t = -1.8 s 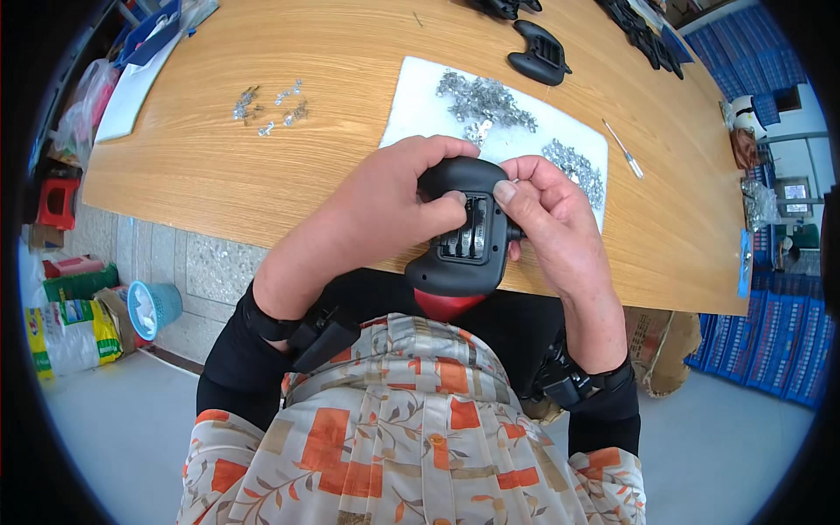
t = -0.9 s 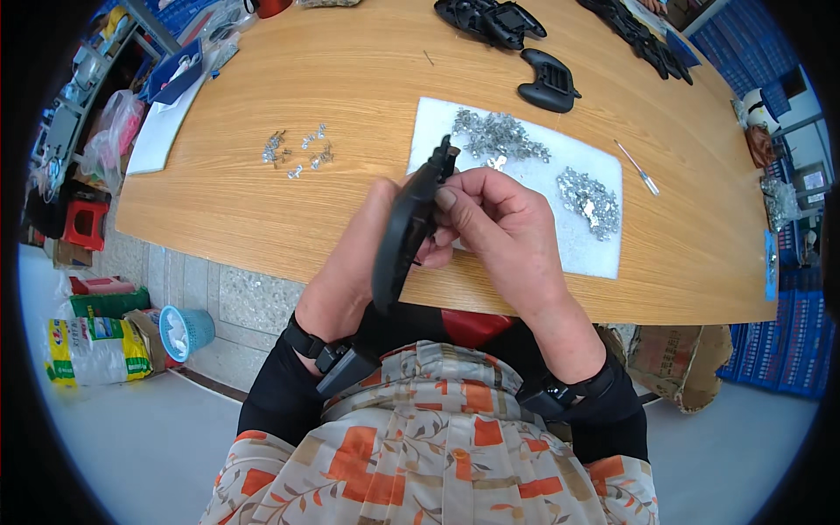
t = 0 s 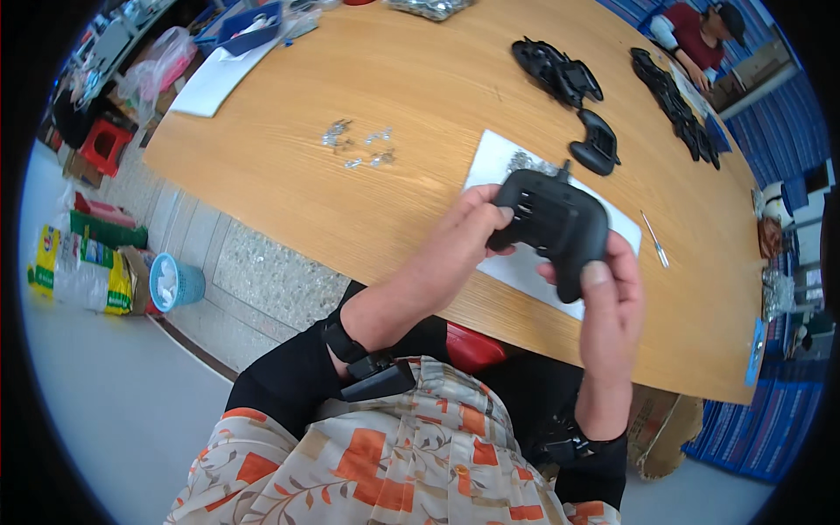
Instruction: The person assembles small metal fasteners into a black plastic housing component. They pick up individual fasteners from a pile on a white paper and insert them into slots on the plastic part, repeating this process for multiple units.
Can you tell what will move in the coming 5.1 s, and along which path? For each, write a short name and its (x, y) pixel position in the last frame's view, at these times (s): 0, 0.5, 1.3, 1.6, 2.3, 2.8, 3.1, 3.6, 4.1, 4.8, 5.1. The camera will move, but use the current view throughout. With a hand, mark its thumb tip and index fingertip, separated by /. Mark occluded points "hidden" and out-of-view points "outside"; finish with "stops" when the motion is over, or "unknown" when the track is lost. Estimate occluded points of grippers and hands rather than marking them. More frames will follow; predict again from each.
black plastic controller housing: (551, 220) (491, 254) (463, 236) (461, 238) (457, 237) (457, 236) (453, 236) (451, 230) (451, 242) (456, 230) (457, 231)
small metal spring fastener: hidden hidden hidden hidden hidden hidden (386, 154) (444, 169) (456, 184) (480, 210) (478, 215)
left hand: (501, 210)/(516, 193) (494, 240)/(501, 212) (459, 217)/(465, 187) (462, 221)/(468, 191) (463, 222)/(468, 191) (464, 220)/(469, 191) (462, 219)/(466, 192) (446, 185)/(456, 193) (452, 198)/(461, 200) (442, 196)/(456, 180) (442, 197)/(455, 183)
right hand: (587, 262)/(583, 227) (563, 236)/(543, 223) (399, 124)/(400, 112) (421, 122)/(422, 117) (407, 144)/(417, 147) (408, 140)/(409, 139) (392, 152)/(394, 149) (449, 169)/(450, 167) (467, 185)/(469, 183) (487, 217)/(494, 214) (489, 224)/(491, 214)

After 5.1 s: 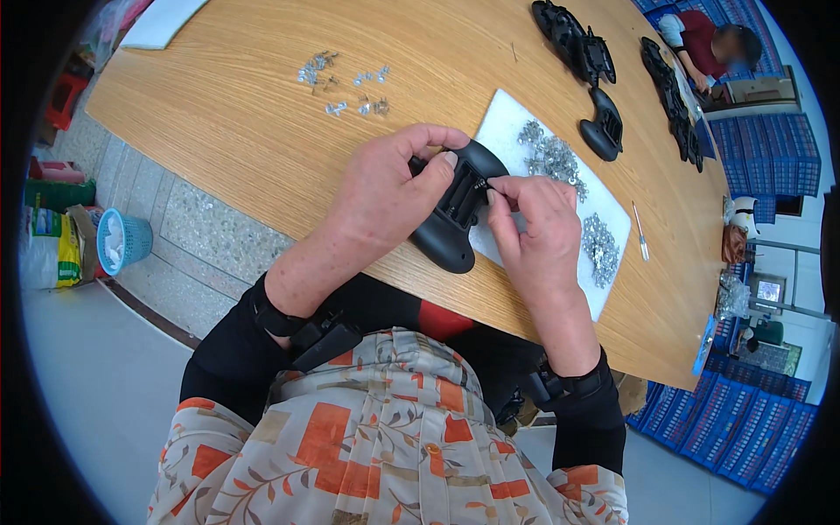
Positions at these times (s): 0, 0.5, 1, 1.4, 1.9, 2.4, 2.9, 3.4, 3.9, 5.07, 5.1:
black plastic controller housing: (457, 202) (456, 203) (459, 204) (458, 204) (460, 195) (496, 244) (491, 237) (461, 226) (495, 218) (409, 231) (407, 227)
left hand: (444, 161)/(459, 145) (444, 163)/(458, 146) (449, 161)/(461, 147) (446, 162)/(461, 146) (445, 155)/(461, 134) (491, 207)/(509, 157) (481, 215)/(512, 176) (475, 193)/(504, 194) (485, 190)/(496, 153) (414, 164)/(427, 158) (411, 155)/(425, 152)
right hand: (494, 199)/(500, 190) (488, 196)/(498, 195) (498, 195)/(506, 190) (505, 207)/(496, 179) (529, 209)/(536, 167) (547, 214)/(529, 218) (566, 215)/(542, 210) (496, 205)/(488, 205) (528, 256)/(531, 209) (380, 92)/(379, 84) (395, 91)/(395, 82)

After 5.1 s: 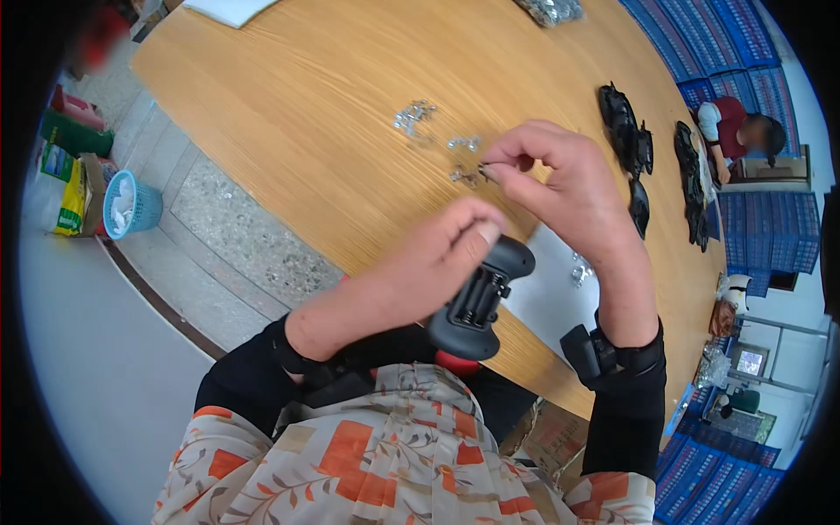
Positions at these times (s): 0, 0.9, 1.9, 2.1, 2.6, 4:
black plastic controller housing: (478, 298) (526, 328) (515, 302) stops
small metal spring fastener: (482, 168) (561, 268) (541, 281) (539, 282) (535, 279) hidden
left hand: (496, 236)/(503, 232) (561, 268)/(558, 270) (543, 244)/(537, 242) (542, 244)/(535, 242) (528, 261)/(539, 248) (522, 261)/(537, 246)
right hand: (496, 174)/(496, 165) (571, 276)/(575, 276) (545, 289)/(553, 290) stops

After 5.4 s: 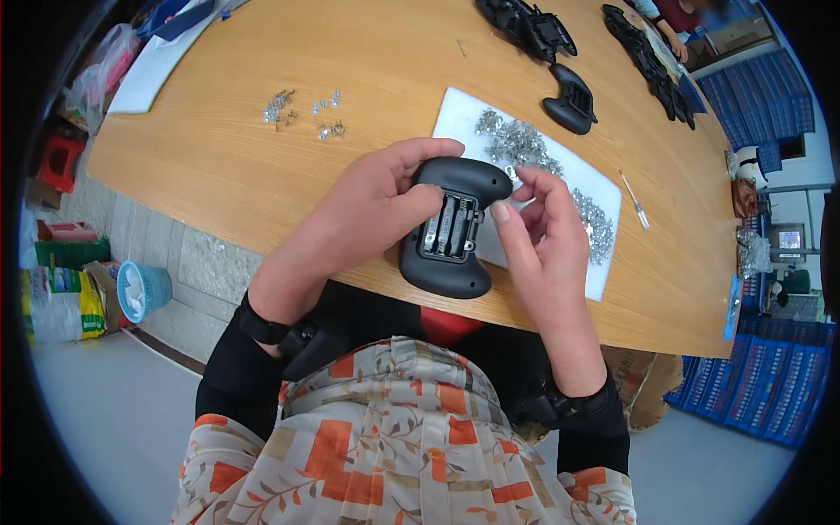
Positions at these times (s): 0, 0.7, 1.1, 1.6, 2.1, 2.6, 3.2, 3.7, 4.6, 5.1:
black plastic controller housing: (450, 227) (477, 239) (481, 235) (483, 233) (486, 231) (449, 206) (436, 221) (530, 278) hidden hidden
left hand: (435, 199)/(457, 159) (465, 216)/(478, 169) (471, 217)/(485, 168) (461, 212)/(477, 162) (467, 206)/(479, 158) (447, 174)/(478, 166) (455, 199)/(500, 195) (525, 258)/(549, 287) (484, 230)/(490, 223) (452, 237)/(462, 230)
right hand: (497, 209)/(520, 175) (490, 226)/(506, 184) (496, 224)/(515, 181) (497, 222)/(517, 177) (496, 221)/(514, 177) (510, 214)/(508, 182) (495, 216)/(490, 210) (595, 260)/(581, 250) (660, 335)/(658, 326) (553, 94)/(584, 97)

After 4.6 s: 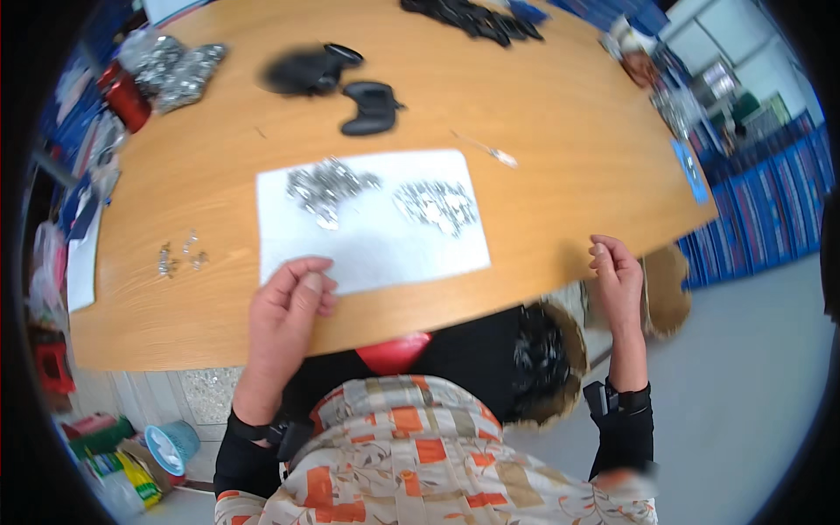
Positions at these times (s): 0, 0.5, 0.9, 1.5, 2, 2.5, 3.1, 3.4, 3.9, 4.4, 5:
black plastic controller housing: (371, 109) (363, 111) (370, 124) (323, 279) (327, 283) (327, 282) (333, 283) (335, 284) (332, 278) (338, 298) (277, 309)
small metal spring fastener: hidden hidden hidden hidden (393, 209) (346, 253) (345, 254) hidden hidden hidden hidden
left hand: (315, 276)/(326, 265) (304, 294)/(314, 282) (294, 270)/(306, 252) (303, 252)/(313, 241) (304, 255)/(307, 239) (306, 252)/(306, 235) (312, 249)/(307, 234) (315, 251)/(308, 235) (297, 253)/(299, 230) (323, 286)/(317, 243) (273, 269)/(298, 257)
right hand: (596, 247)/(592, 239) (352, 112)/(387, 91) (361, 118)/(388, 82) (415, 209)/(409, 200) (399, 211)/(397, 214) (352, 255)/(352, 252) (370, 266)/(352, 253) (385, 281)/(353, 260) (349, 291)/(353, 261) (350, 312)/(350, 281) (298, 266)/(293, 255)

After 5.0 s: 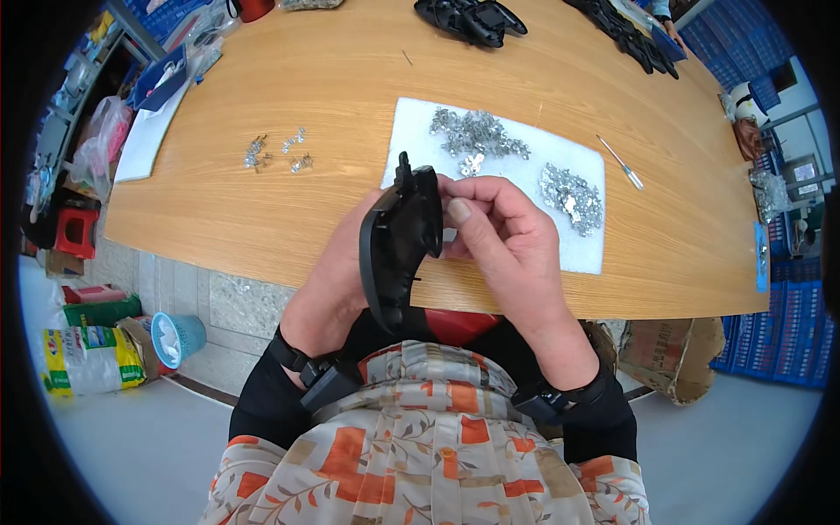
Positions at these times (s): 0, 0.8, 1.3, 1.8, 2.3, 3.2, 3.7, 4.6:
black plastic controller housing: (400, 243) (434, 238) (403, 229) (398, 237) (396, 242) (421, 241) (416, 242) (401, 244)
left hand: (418, 200)/(441, 197) (409, 199)/(432, 173) (369, 193)/(362, 159) (387, 199)/(390, 175) (394, 198)/(401, 182) (446, 194)/(441, 190) (445, 195)/(442, 190) (431, 189)/(425, 190)
right hand: (451, 207)/(445, 194) (473, 261)/(455, 236) (453, 262)/(445, 245) (485, 184)/(488, 177) (486, 181)/(488, 179) (480, 183)/(478, 193) (476, 186)/(476, 192) (483, 193)/(488, 188)

